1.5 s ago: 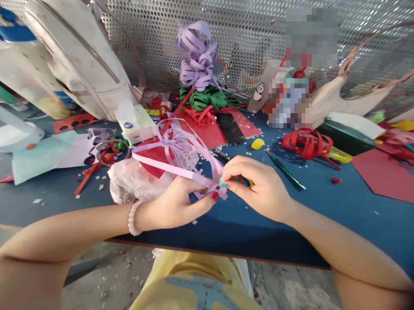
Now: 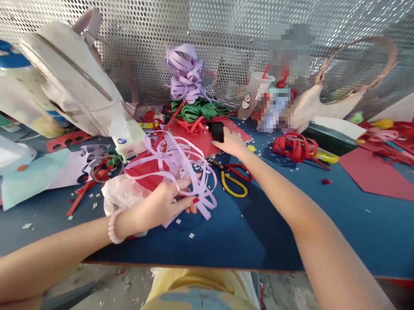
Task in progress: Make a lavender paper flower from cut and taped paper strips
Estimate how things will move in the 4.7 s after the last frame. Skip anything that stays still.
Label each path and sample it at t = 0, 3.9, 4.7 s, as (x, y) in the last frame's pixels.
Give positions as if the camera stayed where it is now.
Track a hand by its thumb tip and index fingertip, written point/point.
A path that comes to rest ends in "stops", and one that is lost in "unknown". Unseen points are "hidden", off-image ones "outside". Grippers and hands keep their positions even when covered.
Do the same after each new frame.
black smartphone: (217, 132) (219, 145) (219, 145)
right hand: (215, 143)/(223, 129) (235, 154)/(229, 143) (229, 146)/(225, 135)

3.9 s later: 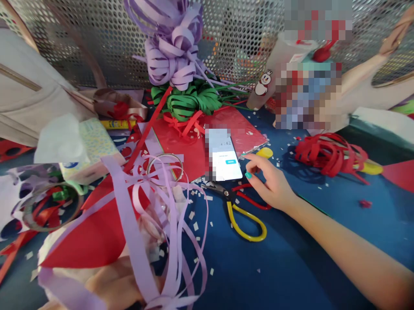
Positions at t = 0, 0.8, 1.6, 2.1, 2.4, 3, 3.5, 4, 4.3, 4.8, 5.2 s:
lavender paper strip bundle: hidden hidden hidden hidden hidden (157, 267) outside (141, 206) (150, 124) hidden hidden
right hand: (249, 175)/(240, 159) (242, 163)/(235, 146) (236, 149)/(229, 138) (248, 164)/(234, 155) (255, 170)/(241, 161) outside/(202, 308) unknown

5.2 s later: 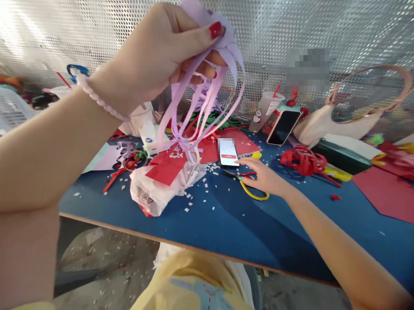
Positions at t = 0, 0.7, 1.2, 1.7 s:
lavender paper strip bundle: (204, 86) (190, 120) (191, 165) (186, 159)
left hand: (219, 36)/(221, 58) (164, 75)/(153, 98) (159, 154)/(151, 161) (224, 190)/(217, 178)
right hand: (239, 178)/(232, 164) (226, 174)/(221, 164) (243, 175)/(235, 167) (233, 177)/(230, 169)

